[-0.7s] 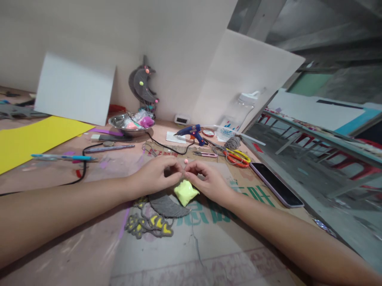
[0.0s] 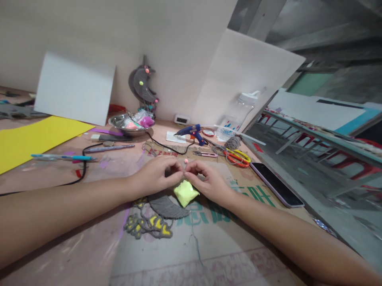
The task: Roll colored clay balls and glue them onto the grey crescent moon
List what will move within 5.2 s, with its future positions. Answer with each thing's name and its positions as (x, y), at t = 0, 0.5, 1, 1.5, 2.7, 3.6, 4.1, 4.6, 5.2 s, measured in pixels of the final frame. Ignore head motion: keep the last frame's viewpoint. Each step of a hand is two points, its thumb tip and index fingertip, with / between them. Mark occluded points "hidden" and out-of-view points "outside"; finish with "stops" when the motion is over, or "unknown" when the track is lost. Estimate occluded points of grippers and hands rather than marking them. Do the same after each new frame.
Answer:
bag of neon yellow clay: (186, 192) (185, 191) (186, 189) (189, 185) (192, 177) (190, 181) (185, 190) (184, 191) (186, 182)
left hand: (182, 174)/(179, 177) (182, 173)/(180, 176) (181, 173)/(179, 176) (178, 171)/(177, 173) (177, 166)/(175, 169) (179, 169)/(177, 171) (183, 172)/(179, 174) (181, 173)/(178, 176) (178, 166)/(176, 169)
right hand: (186, 174)/(186, 175) (186, 172)/(188, 173) (188, 170)/(189, 171) (190, 167)/(192, 167) (197, 160)/(200, 161) (193, 163)/(196, 164) (186, 171)/(186, 173) (186, 173)/(187, 175) (190, 166)/(192, 167)

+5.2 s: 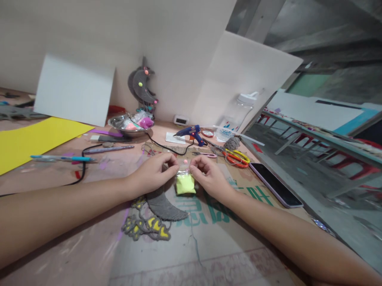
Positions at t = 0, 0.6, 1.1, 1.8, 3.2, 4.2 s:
bag of neon yellow clay: (185, 183) (186, 180) (186, 173) (181, 182) (182, 178) (184, 174)
left hand: (177, 167)/(175, 169) (178, 165)/(176, 168) (184, 176)/(178, 175) (180, 166)/(177, 170) (178, 164)/(175, 167) (183, 170)/(181, 165)
right hand: (189, 166)/(191, 167) (190, 164)/(193, 165) (193, 161)/(196, 163) (188, 167)/(191, 169) (190, 164)/(193, 166) (194, 160)/(196, 162)

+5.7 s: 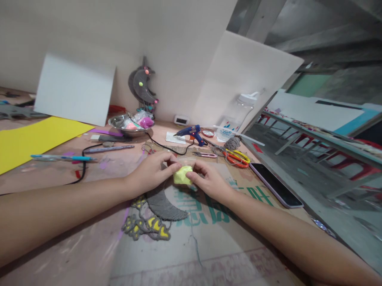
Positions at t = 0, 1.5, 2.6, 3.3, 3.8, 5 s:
bag of neon yellow clay: (183, 175) (182, 182) (181, 175) (181, 185) (182, 178) (182, 179)
left hand: (181, 165)/(176, 169) (183, 173)/(180, 177) (185, 178)/(178, 179) (182, 172)/(176, 176) (186, 180)/(173, 181) (187, 186)/(178, 182)

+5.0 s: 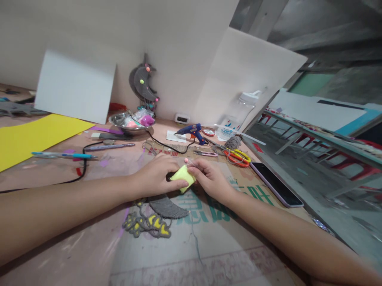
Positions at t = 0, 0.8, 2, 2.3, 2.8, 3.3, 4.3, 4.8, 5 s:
left hand: (188, 184)/(179, 181) (187, 184)/(180, 181) (187, 179)/(182, 178) (187, 177)/(182, 177) (186, 180)/(178, 180) (187, 181)/(178, 181) (186, 179)/(174, 180) (186, 175)/(176, 179) (185, 175)/(175, 178)
right hand: (189, 168)/(189, 174) (190, 168)/(189, 172) (190, 167)/(189, 170) (191, 168)/(190, 171) (190, 168)/(189, 170) (189, 167)/(188, 170) (191, 164)/(191, 166) (194, 160)/(194, 165) (191, 163)/(190, 163)

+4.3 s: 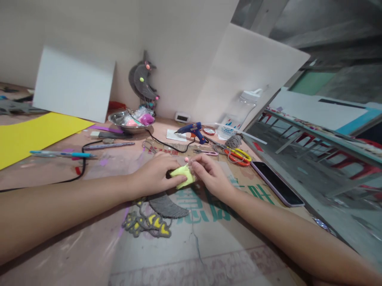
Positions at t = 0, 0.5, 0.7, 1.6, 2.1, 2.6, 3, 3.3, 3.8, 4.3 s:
bag of neon yellow clay: (183, 175) (184, 172) (183, 173) (181, 154) (134, 111) (119, 118) stops
small yellow clay ball: hidden hidden hidden hidden (198, 161) (198, 163) (204, 154) (204, 154) (205, 155) (207, 153)
left hand: (186, 178)/(175, 179) (186, 174)/(177, 178) (185, 174)/(176, 177) (180, 155)/(179, 160) (139, 117)/(134, 106) (169, 160)/(171, 163) stops
right hand: (192, 163)/(191, 166) (195, 159)/(194, 164) (191, 162)/(191, 162) (199, 154)/(195, 157) (203, 151)/(200, 153) (197, 165)/(193, 161) (203, 155)/(202, 154) stops

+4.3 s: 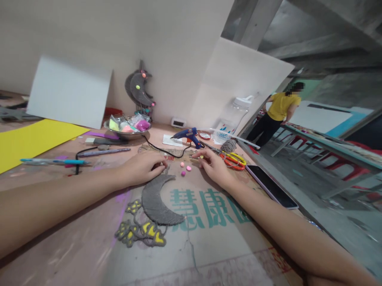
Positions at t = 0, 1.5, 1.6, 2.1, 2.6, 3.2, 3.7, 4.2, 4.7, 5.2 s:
small yellow clay ball: (202, 157) (198, 158) (198, 159) (198, 159) (198, 176) (198, 174) (199, 172) (203, 172) (201, 177) (201, 177)
left hand: (163, 167)/(166, 170) (170, 170)/(171, 165) stops
right hand: (201, 160)/(196, 158) (196, 161)/(195, 159) (197, 160)/(195, 158) (197, 161)/(195, 159) (199, 174)/(199, 173) (185, 184)/(179, 156) (200, 181)/(196, 174) (204, 174)/(201, 171) (219, 165)/(231, 179) (223, 176)/(234, 189)

